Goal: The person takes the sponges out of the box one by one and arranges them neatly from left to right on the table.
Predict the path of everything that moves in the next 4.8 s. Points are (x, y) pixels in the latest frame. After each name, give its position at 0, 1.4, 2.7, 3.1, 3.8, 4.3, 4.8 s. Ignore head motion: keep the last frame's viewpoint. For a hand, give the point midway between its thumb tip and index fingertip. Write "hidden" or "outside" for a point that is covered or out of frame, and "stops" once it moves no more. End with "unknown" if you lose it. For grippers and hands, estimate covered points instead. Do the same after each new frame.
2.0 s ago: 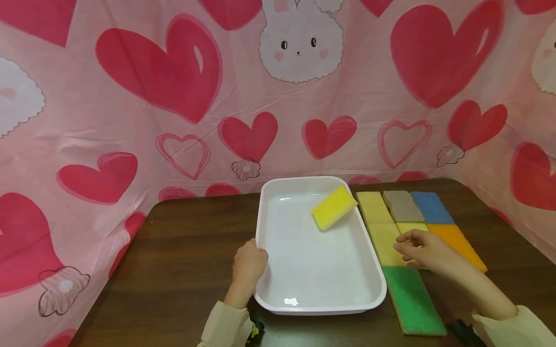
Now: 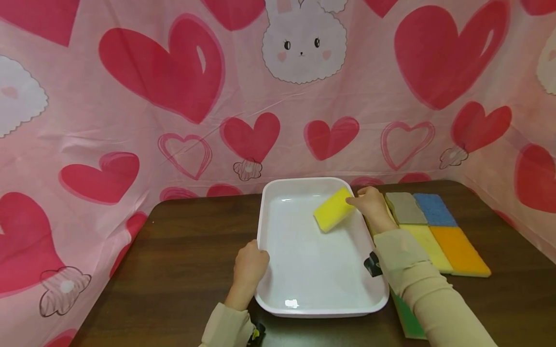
right hand: (357, 197) (353, 209) (349, 201) (346, 199) (345, 201) (345, 199) (346, 194)

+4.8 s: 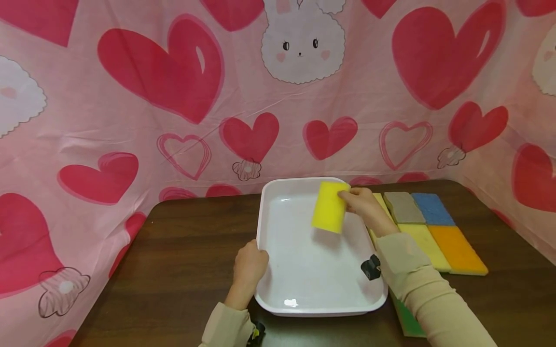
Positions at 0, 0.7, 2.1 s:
bright yellow sponge: (330, 207) (336, 202) (377, 208)
right hand: (345, 193) (353, 188) (393, 190)

